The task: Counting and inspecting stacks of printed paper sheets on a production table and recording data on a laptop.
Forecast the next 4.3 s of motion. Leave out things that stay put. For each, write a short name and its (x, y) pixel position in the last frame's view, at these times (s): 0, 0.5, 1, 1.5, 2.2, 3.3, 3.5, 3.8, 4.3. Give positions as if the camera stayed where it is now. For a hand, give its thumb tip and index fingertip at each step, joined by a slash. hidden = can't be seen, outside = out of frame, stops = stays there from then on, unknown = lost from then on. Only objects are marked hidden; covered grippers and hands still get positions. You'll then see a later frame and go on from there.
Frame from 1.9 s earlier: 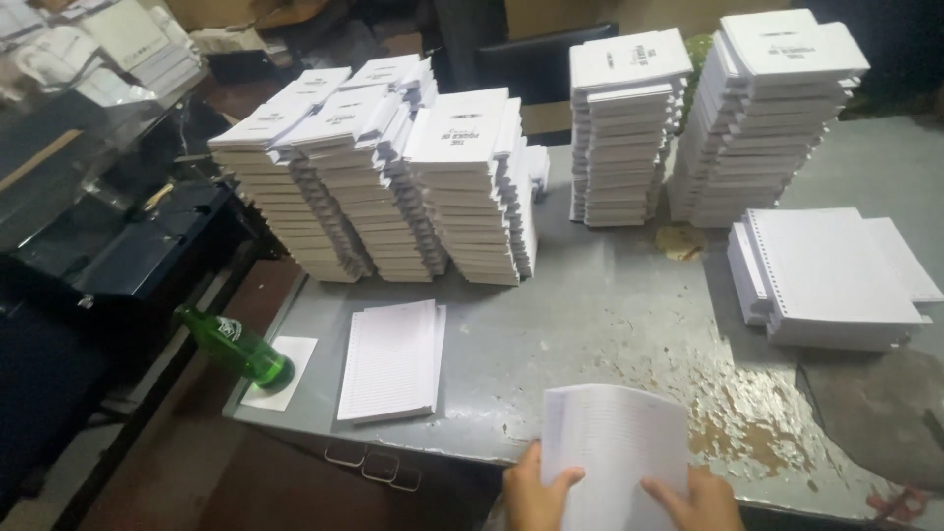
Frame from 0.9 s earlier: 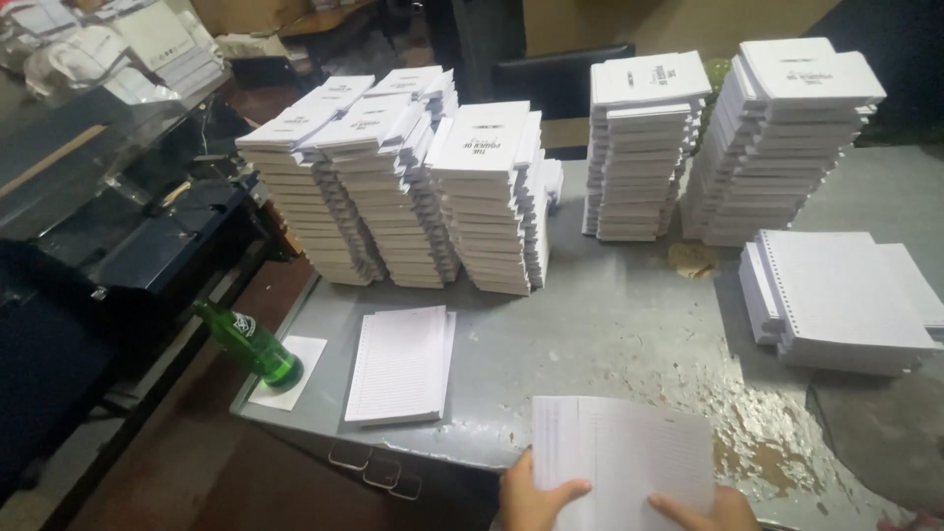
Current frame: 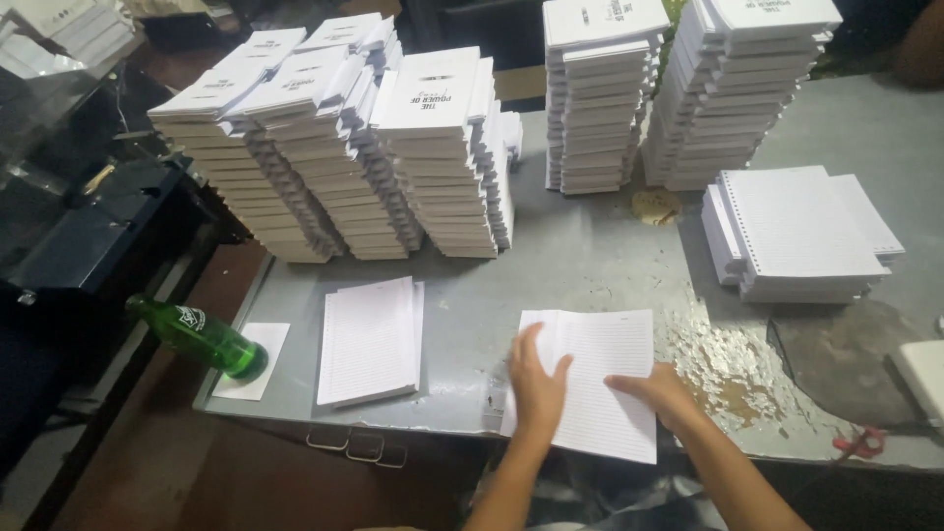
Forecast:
left hand: (568, 359)/(538, 325) (574, 359)/(582, 354) (575, 360)/(585, 359) (575, 360)/(587, 359) (569, 354)/(579, 350) (571, 364)/(573, 346) (573, 362)/(576, 348) stops
right hand: (598, 383)/(622, 371) (611, 385)/(628, 378) (616, 385)/(640, 389) (630, 378)/(646, 375) (606, 368)/(599, 354) (583, 391)/(597, 340) (585, 394)/(597, 340) (584, 397)/(601, 341) (581, 404)/(607, 344)

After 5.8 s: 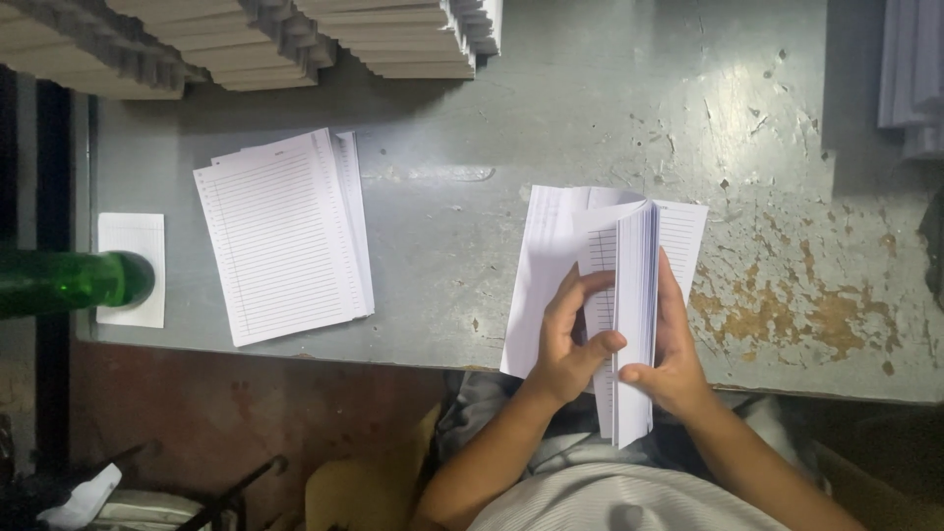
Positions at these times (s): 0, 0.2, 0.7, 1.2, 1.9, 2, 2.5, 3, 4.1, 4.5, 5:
left hand: (628, 340)/(627, 276) (628, 338)/(627, 275) (625, 329)/(629, 277) (609, 325)/(630, 262) (625, 326)/(627, 263) (610, 313)/(599, 249) (637, 349)/(633, 268) (626, 328)/(624, 256) (628, 328)/(611, 254) (628, 342)/(627, 258) (623, 323)/(609, 251)

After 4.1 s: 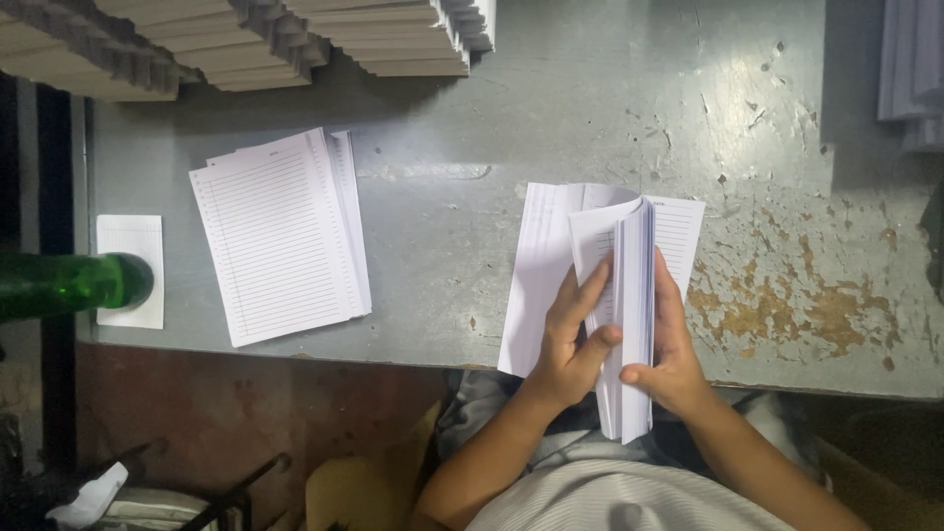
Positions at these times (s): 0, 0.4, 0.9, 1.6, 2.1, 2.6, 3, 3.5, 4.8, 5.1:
left hand: (624, 328)/(607, 253) (623, 343)/(622, 257) (619, 323)/(605, 250) (624, 329)/(625, 263) (622, 329)/(617, 262) (608, 316)/(596, 251) (629, 331)/(621, 256) (610, 317)/(617, 263) (629, 326)/(619, 257) (628, 326)/(621, 257)

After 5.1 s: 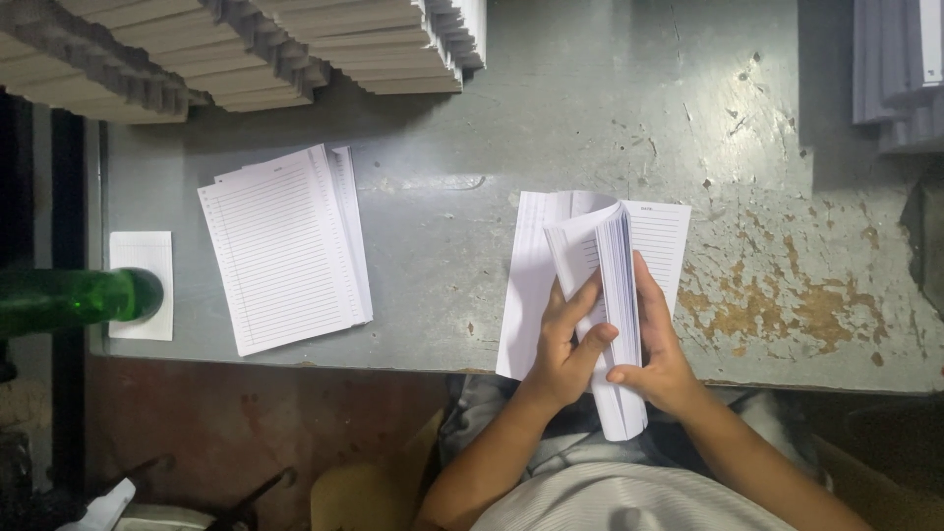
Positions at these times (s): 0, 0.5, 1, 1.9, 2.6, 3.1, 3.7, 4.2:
left hand: (617, 324)/(608, 259) (614, 324)/(605, 260) (612, 319)/(606, 256) (624, 327)/(608, 257) (623, 325)/(610, 259) (615, 317)/(590, 251) (603, 310)/(580, 248) (612, 315)/(603, 265)

